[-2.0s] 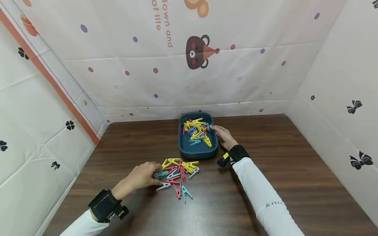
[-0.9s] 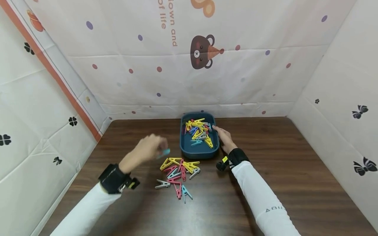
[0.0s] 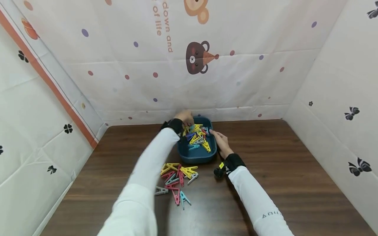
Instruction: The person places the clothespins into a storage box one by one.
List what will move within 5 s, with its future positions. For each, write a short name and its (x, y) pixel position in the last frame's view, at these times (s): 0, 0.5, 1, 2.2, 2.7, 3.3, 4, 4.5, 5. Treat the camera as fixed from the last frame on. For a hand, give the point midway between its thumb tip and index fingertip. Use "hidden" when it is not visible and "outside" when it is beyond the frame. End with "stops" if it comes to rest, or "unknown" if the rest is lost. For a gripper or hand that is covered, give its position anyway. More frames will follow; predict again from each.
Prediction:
pale grey clothespin: (162, 191) (162, 191) hidden (196, 147) (195, 155) stops
light blue clothespin: (184, 199) (184, 199) (184, 199) (184, 199) (184, 199) (184, 199) (189, 196) (199, 187) (198, 141)

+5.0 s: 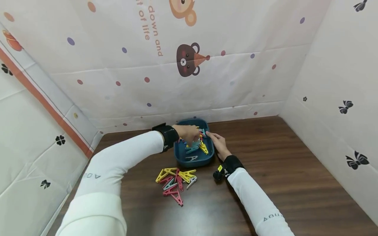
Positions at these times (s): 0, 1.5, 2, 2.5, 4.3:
light blue clothespin: (194, 144) (191, 152) stops
red clothespin: (178, 199) (177, 201) (175, 205) (195, 131) hidden
left hand: (194, 147) (180, 200) (174, 209) (198, 137) (169, 192)

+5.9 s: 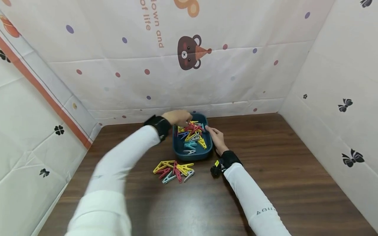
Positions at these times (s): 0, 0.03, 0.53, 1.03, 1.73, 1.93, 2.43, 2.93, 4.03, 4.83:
yellow clothespin: (159, 168) (159, 168) (160, 167) (158, 153) (202, 122) (202, 124) hidden hidden hidden hidden
pale blue clothespin: (169, 178) (169, 178) (169, 178) (169, 178) (169, 178) (169, 178) (169, 178) (171, 176) (185, 111) (186, 122)
left hand: (188, 127) (187, 127) (161, 172) (157, 155) (200, 125) (199, 127) (183, 151) (169, 188) (188, 115) (182, 120)

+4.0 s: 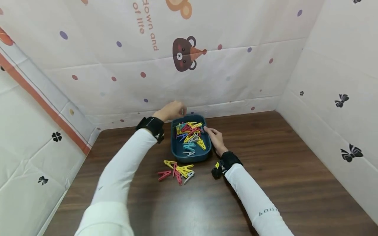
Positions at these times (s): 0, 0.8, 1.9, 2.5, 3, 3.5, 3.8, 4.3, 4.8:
pale blue clothespin: (182, 112) (184, 123) hidden hidden hidden hidden hidden hidden hidden
yellow clothespin: (170, 164) (170, 164) (167, 164) (166, 123) (195, 129) hidden hidden hidden hidden
red clothespin: (178, 178) (178, 178) (178, 178) (178, 178) (178, 178) (178, 178) (178, 178) (179, 182) (186, 172)
left hand: (185, 116) (180, 121) (160, 167) (162, 127) (190, 138) (185, 157) (177, 200) (182, 186) (193, 164)

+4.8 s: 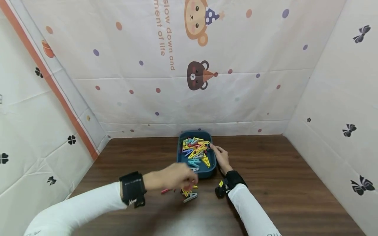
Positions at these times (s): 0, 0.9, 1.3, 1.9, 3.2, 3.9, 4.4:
red clothespin: (190, 186) (199, 143) hidden hidden hidden hidden hidden
red clothespin: (167, 191) (167, 191) (167, 191) (170, 192) (197, 142) hidden hidden
left hand: (199, 177) (202, 139) (183, 152) (171, 196) (199, 139) (176, 217) (177, 198)

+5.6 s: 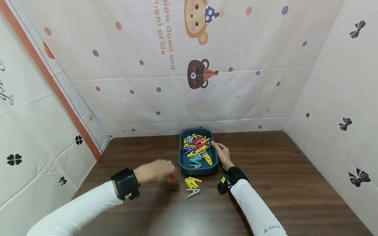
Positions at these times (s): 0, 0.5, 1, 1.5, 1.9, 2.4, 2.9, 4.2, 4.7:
red clothespin: (172, 178) (199, 119) (200, 142) hidden hidden hidden hidden hidden hidden
left hand: (173, 182) (199, 122) (202, 142) (201, 174) (194, 212) (195, 211) (196, 200) (199, 188) (188, 199)

